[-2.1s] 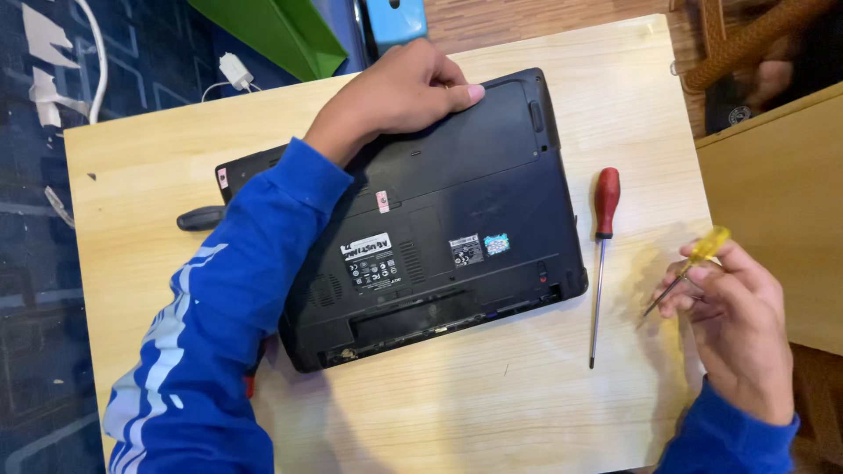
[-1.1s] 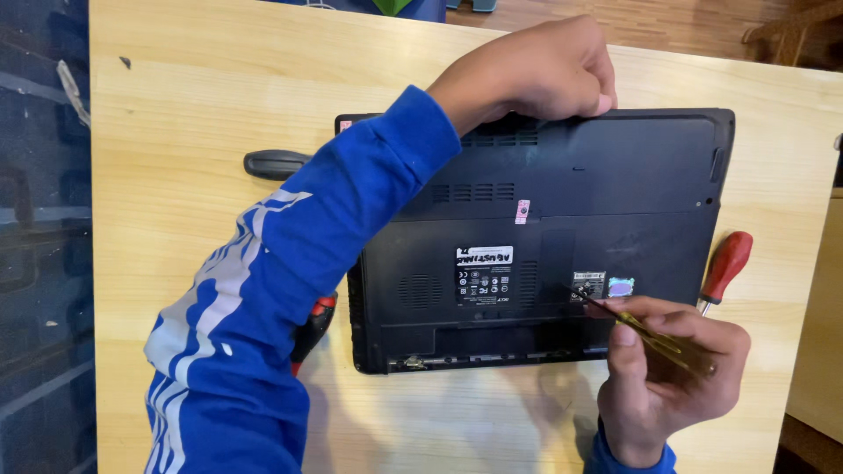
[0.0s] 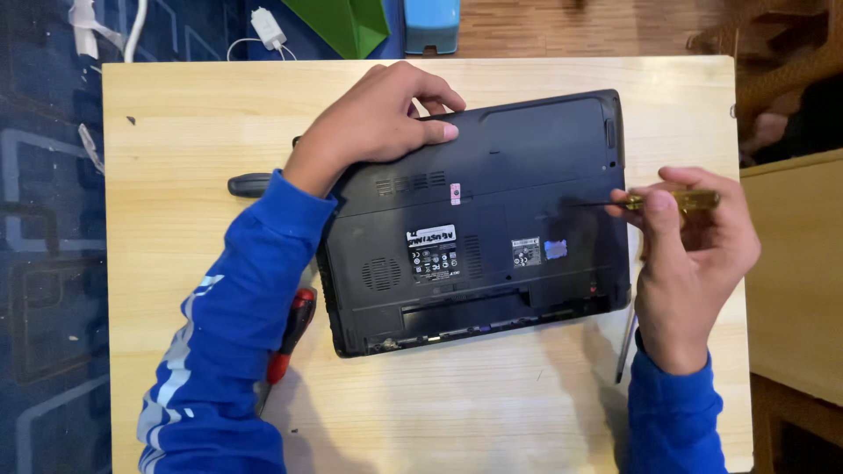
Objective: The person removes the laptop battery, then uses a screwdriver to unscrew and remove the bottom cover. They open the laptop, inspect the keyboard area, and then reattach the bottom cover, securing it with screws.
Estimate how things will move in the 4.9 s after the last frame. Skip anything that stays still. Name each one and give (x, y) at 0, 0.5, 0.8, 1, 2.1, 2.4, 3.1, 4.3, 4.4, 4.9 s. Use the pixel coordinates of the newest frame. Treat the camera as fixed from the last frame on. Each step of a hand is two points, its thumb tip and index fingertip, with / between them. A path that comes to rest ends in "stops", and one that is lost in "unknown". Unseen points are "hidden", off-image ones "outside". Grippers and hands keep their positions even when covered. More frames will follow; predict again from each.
black Acer laptop: (468, 224) (475, 229) (476, 229) (477, 230) (461, 243) (461, 242) (466, 228) (457, 224) (460, 226) (469, 224)
small yellow screwdriver: (645, 201) (505, 184) (493, 184) (492, 187) (599, 180) (582, 302) (684, 338) (602, 336) stops
left hand: (454, 132)/(463, 107) (447, 134)/(463, 114) (450, 137)/(464, 115) (450, 138)/(465, 117) (376, 172)/(392, 154) (353, 281)/(347, 245) (447, 315)/(455, 297) (438, 306)/(449, 293) (438, 309)/(448, 295) (440, 314)/(438, 294)
right hand: (659, 185)/(664, 177) (504, 173)/(517, 153) (497, 182)/(509, 157) (491, 179)/(502, 155) (591, 156)/(649, 151) (574, 291)/(621, 292) (691, 321)/(725, 343) (583, 299)/(591, 287) stops

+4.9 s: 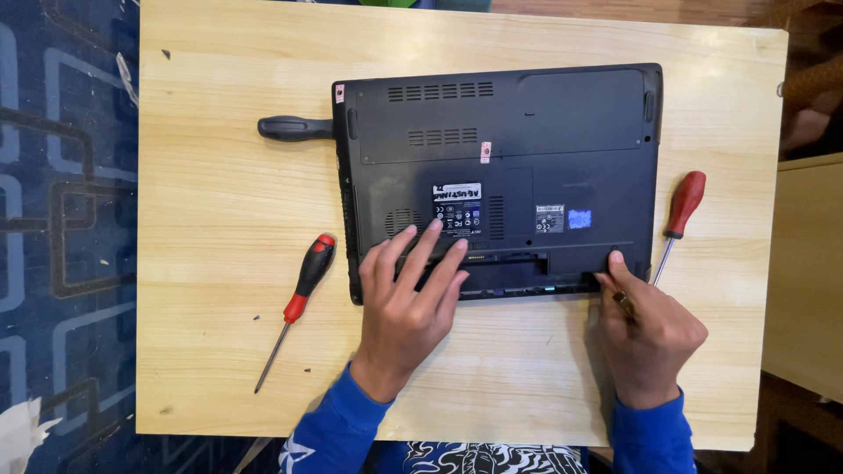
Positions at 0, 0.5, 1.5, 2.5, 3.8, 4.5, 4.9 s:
black Acer laptop: (497, 184) (499, 185) (499, 186) (499, 191) (518, 192) (499, 194) (495, 190)
small yellow screwdriver: (624, 304) (533, 300) (543, 295) (553, 295) hidden (694, 227) (675, 223)
left hand: (463, 267)/(464, 245) (449, 271)/(480, 244) (456, 271)/(482, 247) (392, 192)/(371, 150) (370, 189)/(359, 165) (363, 193)/(341, 174) (359, 191)/(340, 174)
right hand: (603, 268)/(614, 261) (526, 273)/(528, 246) (528, 267)/(528, 249) (533, 267)/(532, 249) (605, 266)/(589, 255) (668, 211)/(662, 190) (647, 202)/(655, 196)

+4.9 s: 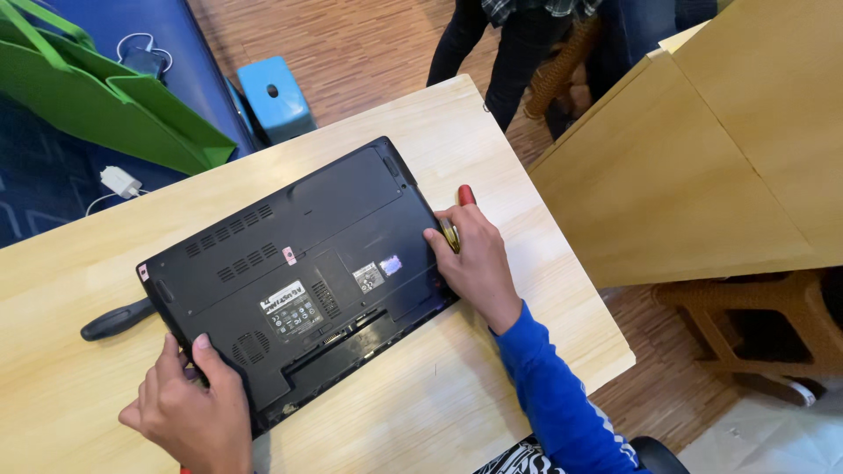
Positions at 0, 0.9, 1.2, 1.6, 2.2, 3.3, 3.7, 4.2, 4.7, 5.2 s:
black Acer laptop: (310, 283) (324, 279) (322, 279) (322, 279) (307, 287) (303, 291) (304, 294) (306, 295) (323, 312) (341, 317)
small yellow screwdriver: (450, 237) (511, 263) (505, 273) (495, 295) stops
dark gray-handled screwdriver: (137, 312) (137, 312) (137, 312) (137, 312) (137, 312) (137, 312) (137, 312) (137, 312) (124, 313) (63, 361)
left hand: (196, 344)/(172, 339) (248, 276)/(204, 256) (342, 173)/(319, 160) (345, 168)/(325, 191) (346, 169)/(326, 193) (345, 169)/(331, 198) (347, 173)/(331, 202) (342, 175)/(330, 203) (126, 214)/(136, 217) (74, 364)/(53, 366)
right hand: (428, 231)/(435, 223) (500, 260)/(502, 251) (490, 256)/(500, 249) (448, 258)/(432, 240) (441, 276)/(426, 265) (436, 288)/(419, 279) (438, 293)/(419, 284) (434, 290)/(427, 260) (431, 319)/(440, 284) (448, 293)/(441, 262)

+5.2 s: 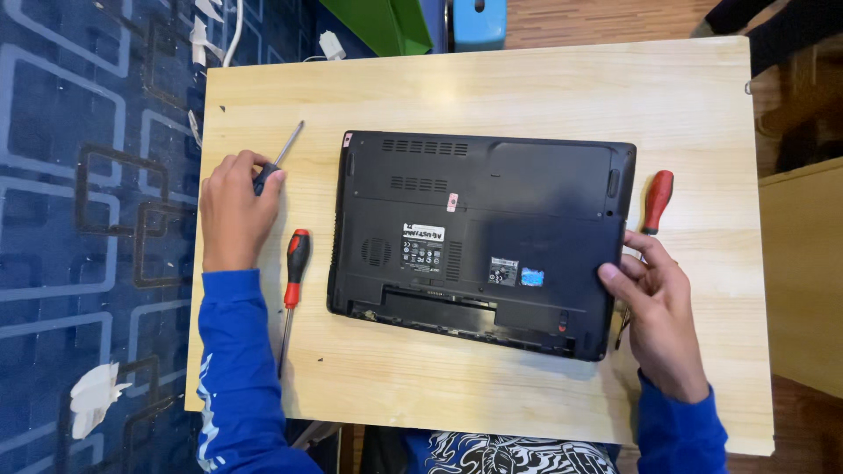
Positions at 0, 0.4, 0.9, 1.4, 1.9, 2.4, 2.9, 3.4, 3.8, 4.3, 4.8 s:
black Acer laptop: (478, 241) (448, 234) (444, 224) (448, 230) (459, 226) (471, 228) (478, 226) (476, 223) stops
left hand: (279, 175)/(267, 170) (347, 188)/(326, 167) (350, 181)/(316, 171) (350, 177)/(331, 166) (357, 176)/(336, 172) (357, 180)/(337, 176) (363, 179)/(346, 179) (361, 179)/(333, 178) (362, 179)/(345, 177) (364, 179)/(351, 177) (357, 175)/(348, 186)
right hand: (604, 269)/(611, 235) (583, 273)/(573, 249) (576, 264)/(576, 240) (586, 292)/(582, 281) (585, 320)/(583, 306) (600, 321)/(592, 310) (599, 318)/(594, 305) (600, 304)/(595, 301) (586, 309)/(589, 304) (579, 309)/(585, 296) (584, 314)/(590, 302)

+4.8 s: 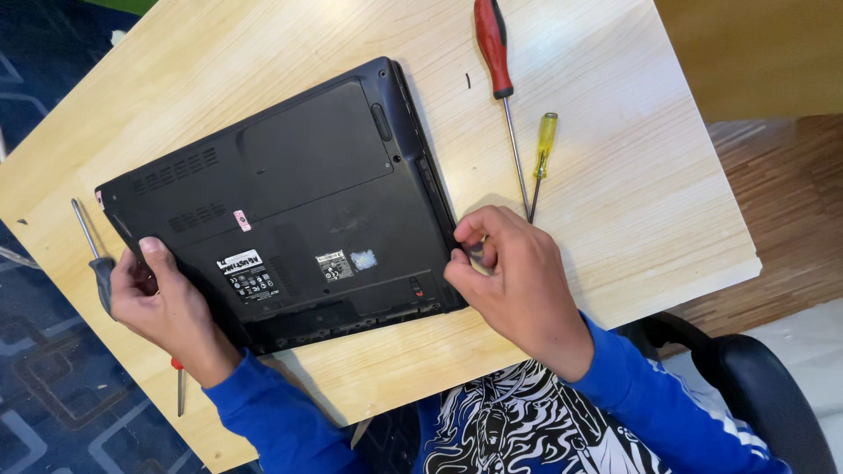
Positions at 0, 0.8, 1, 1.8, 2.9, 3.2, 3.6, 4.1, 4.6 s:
black Acer laptop: (287, 216) (275, 215) (270, 219) (291, 227) (294, 226) (291, 223) (294, 230) (308, 239) (259, 260)
silver optical disc drive: hidden hidden hidden hidden (481, 243) (512, 233) (569, 247) (717, 294) (652, 254)
left hand: (144, 242)/(156, 252) (122, 258)/(133, 271) (116, 263)/(129, 273) (135, 246)/(139, 260) (144, 239)/(139, 241) (144, 236)/(138, 236) (146, 238)/(145, 239) (165, 238)/(142, 242) (468, 162)/(512, 93)
right hand: (461, 260)/(460, 244) (438, 260)/(453, 230) (423, 264)/(455, 232) (447, 257)/(450, 234) (521, 231)/(542, 228) (571, 220)/(564, 193) (639, 241)/(630, 210) (785, 294)/(775, 293) (677, 316)/(715, 311)

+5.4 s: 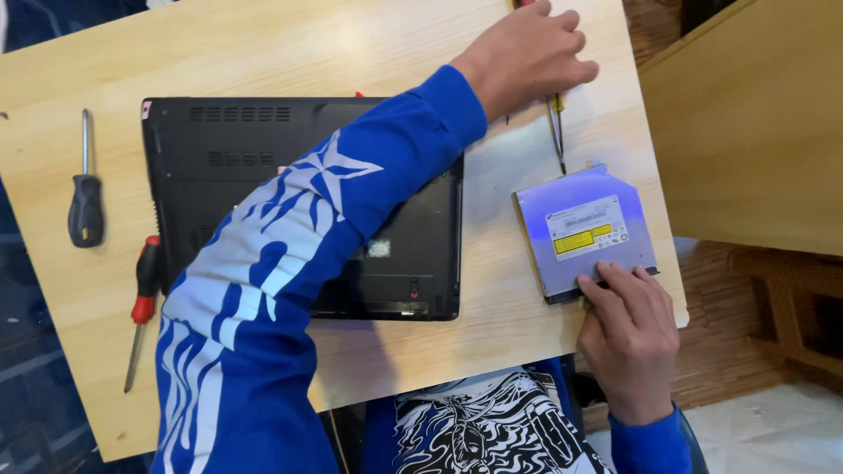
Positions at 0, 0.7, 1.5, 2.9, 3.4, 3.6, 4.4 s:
black Acer laptop: (310, 207) (313, 195) (276, 223) (353, 278) (373, 262) (373, 253) (367, 247)
small yellow screwdriver: (558, 111) (594, 88) stops
long red-handled screwdriver: (543, 72) (576, 28) stops
red and black screwdriver: (144, 307) (114, 295) stops
silver optical disc drive: (586, 233) (623, 235) stops
small blue screwdriver with red cap: hidden hidden hidden (303, 111) (414, 6) outside (367, 30)
left hand: (550, 63)/(566, 70) (128, 290)/(104, 266) (21, 213)/(50, 155) (162, 317)/(149, 294) (411, 12)/outside (442, 10)/outside (445, 351)/(463, 331)
right hand: (598, 292)/(584, 282) (425, 196)/(510, 118) (401, 216)/(467, 124) (504, 298)/(487, 290) (501, 261)/(478, 277) (519, 231)/(480, 254) (527, 337)/(554, 291)

